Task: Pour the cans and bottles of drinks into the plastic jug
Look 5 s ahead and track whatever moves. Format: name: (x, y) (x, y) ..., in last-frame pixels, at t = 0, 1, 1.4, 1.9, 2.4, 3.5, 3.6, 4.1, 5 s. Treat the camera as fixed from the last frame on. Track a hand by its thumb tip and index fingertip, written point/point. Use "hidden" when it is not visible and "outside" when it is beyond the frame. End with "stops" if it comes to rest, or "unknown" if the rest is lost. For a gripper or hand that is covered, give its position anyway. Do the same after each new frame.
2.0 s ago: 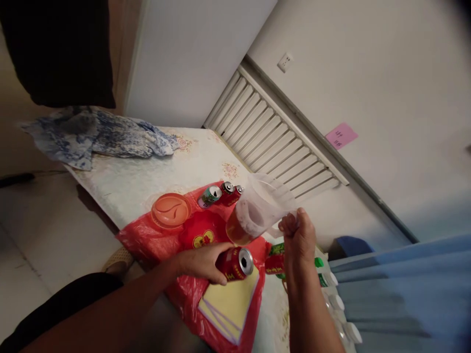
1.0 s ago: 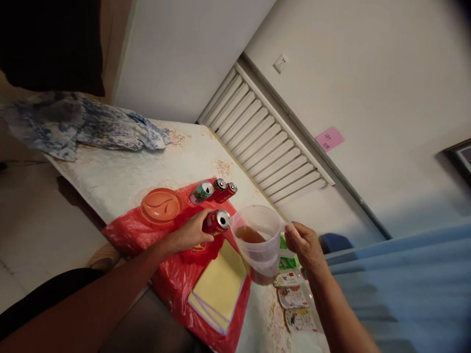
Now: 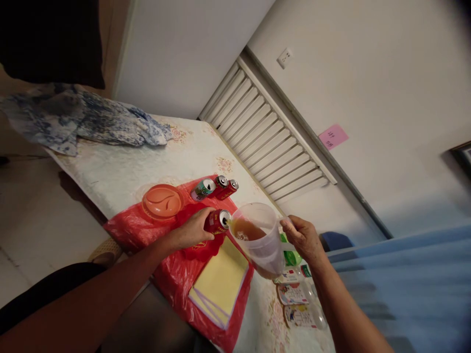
clear plastic jug: (260, 240) (262, 241) (262, 241) (263, 242) (262, 242) (230, 217) (225, 215) stops
red can with yellow lettering: (217, 222) (217, 222) (217, 222) (217, 223) (217, 223) (203, 197) (200, 194) (192, 199) (235, 305)
left hand: (212, 235)/(219, 214) (211, 235)/(219, 216) (210, 235)/(218, 216) (210, 235)/(217, 216) (209, 235)/(217, 217) (206, 209)/(201, 187) (203, 207)/(196, 185) (198, 211)/(188, 189) (235, 329)/(231, 280)
right hand: (280, 220)/(290, 235) (282, 220)/(293, 234) (283, 220)/(295, 235) (284, 220)/(296, 235) (282, 221)/(294, 236) (273, 216)/(271, 230) (263, 217)/(260, 231) (257, 224)/(251, 235) (238, 350)/(239, 293)

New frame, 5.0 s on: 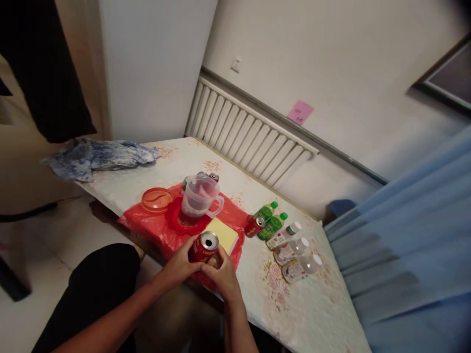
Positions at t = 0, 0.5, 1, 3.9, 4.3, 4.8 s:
red can with yellow lettering: (205, 247) (237, 270) (264, 258) (267, 236) stops
left hand: (206, 262)/(205, 236) (226, 288)/(232, 256) (214, 242)/(215, 239) (212, 244)/(214, 238) (210, 245)/(213, 238) (217, 244)/(221, 245)
right hand: (202, 266)/(208, 240) (231, 280)/(234, 262) (260, 258)/(266, 253) (259, 242)/(267, 239) (263, 252)/(268, 250) (236, 210)/(238, 205)

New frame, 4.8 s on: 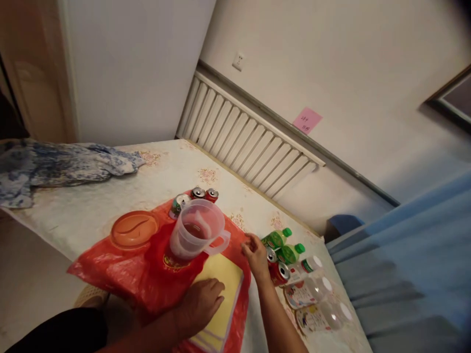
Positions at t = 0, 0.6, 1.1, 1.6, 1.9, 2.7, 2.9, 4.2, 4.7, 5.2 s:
clear plastic jug: (194, 233) (194, 233) (194, 233) (194, 233) (194, 233) (190, 231) (192, 223) (230, 262) (227, 258) (226, 255)
red can with silver top: (210, 197) (212, 197) (246, 238) (224, 287) (216, 286) (204, 291) (202, 288) (190, 243) stops
left hand: (218, 296)/(223, 296) (211, 309)/(220, 298) (217, 293)/(221, 264) (217, 312)/(224, 269) (210, 307)/(221, 270) (188, 321)/(207, 274) (185, 320)/(206, 272) (186, 258)/(186, 232) stops
right hand: (243, 243)/(244, 235) (207, 201)/(211, 188) (245, 242)/(250, 222) (215, 305)/(227, 263) (227, 280)/(227, 277) (221, 226)/(220, 241) (217, 217)/(221, 231) (251, 234)/(268, 248) (244, 230)/(263, 242) (241, 227)/(260, 239)

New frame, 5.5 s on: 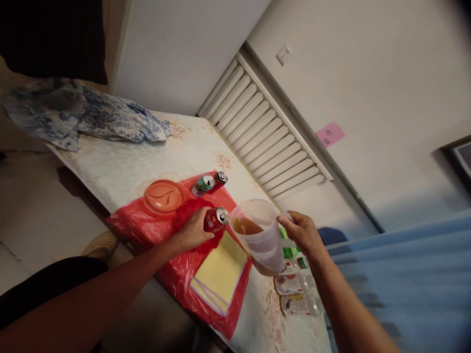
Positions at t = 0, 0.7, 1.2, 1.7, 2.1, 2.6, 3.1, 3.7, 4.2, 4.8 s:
clear plastic jug: (260, 236) (260, 237) (262, 238) (262, 238) (262, 238) (262, 239) (263, 239) (260, 238) (254, 233) (235, 207)
red can with silver top: (216, 220) (215, 220) (216, 220) (216, 220) (216, 220) (216, 221) (216, 221) (216, 221) (215, 222) (212, 252)
left hand: (212, 234)/(215, 211) (212, 233)/(214, 211) (211, 233)/(215, 211) (211, 233)/(215, 213) (211, 233)/(215, 213) (211, 233)/(215, 213) (211, 234)/(215, 213) (211, 233)/(214, 213) (212, 235)/(215, 214) (199, 275)/(218, 240)
right hand: (276, 216)/(289, 230) (276, 216)/(288, 229) (276, 217)/(289, 229) (277, 217)/(289, 230) (277, 217)/(289, 230) (277, 218)/(289, 230) (277, 217)/(289, 230) (275, 218)/(287, 231) (290, 221)/(291, 240) (269, 211)/(267, 225)

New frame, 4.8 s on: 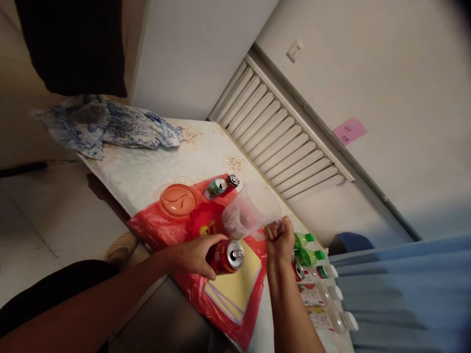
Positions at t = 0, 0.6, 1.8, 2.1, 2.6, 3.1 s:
clear plastic jug: (248, 211) (230, 214) (238, 209) stops
red can with silver top: (226, 257) (236, 274) (287, 291) (303, 295) (298, 290) (300, 288)
left hand: (214, 281)/(231, 244) (221, 297)/(241, 263) (252, 285)/(260, 264) (254, 286)/(259, 271) (253, 286)/(256, 271) (251, 285)/(254, 270)
right hand: (284, 215)/(282, 229) (272, 228)/(262, 230) (286, 293)/(294, 288) (302, 291)/(309, 295) (287, 291)/(296, 293) (288, 287)/(297, 290)

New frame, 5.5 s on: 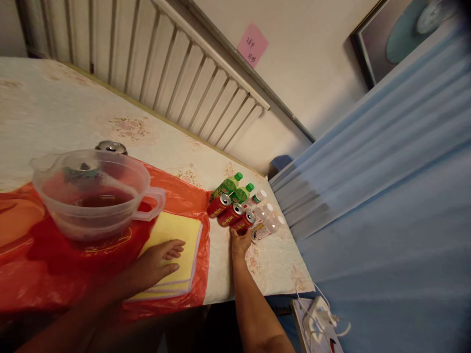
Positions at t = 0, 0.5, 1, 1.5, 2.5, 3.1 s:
red can with silver top: (243, 223) (243, 223) (241, 224) (235, 230) stops
dark red can with black rim: (111, 152) (111, 152) (111, 152) (111, 152) (108, 160) (197, 195)
left hand: (179, 263)/(186, 246) (179, 263)/(185, 246) (176, 267)/(184, 248) (153, 288)/(163, 276) (138, 309)/(153, 281) (152, 281)/(163, 237)
right hand: (233, 227)/(243, 225) (234, 227)/(243, 224) (235, 231)/(242, 230) (223, 238)/(226, 233) (99, 165)/(91, 152) (202, 201)/(193, 178)

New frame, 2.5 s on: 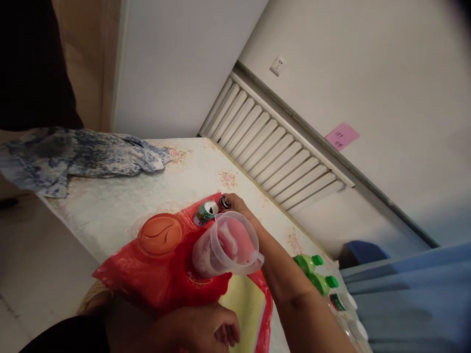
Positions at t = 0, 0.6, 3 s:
clear plastic jug: (223, 247) (223, 247) (290, 300)
dark red can with black rim: (224, 204) (286, 265) (225, 261)
left hand: outside/(237, 349) (240, 350)/(246, 295) (219, 286)/(225, 254)
right hand: (223, 209)/(222, 199) (296, 279)/(292, 250) (335, 269)/(345, 297)

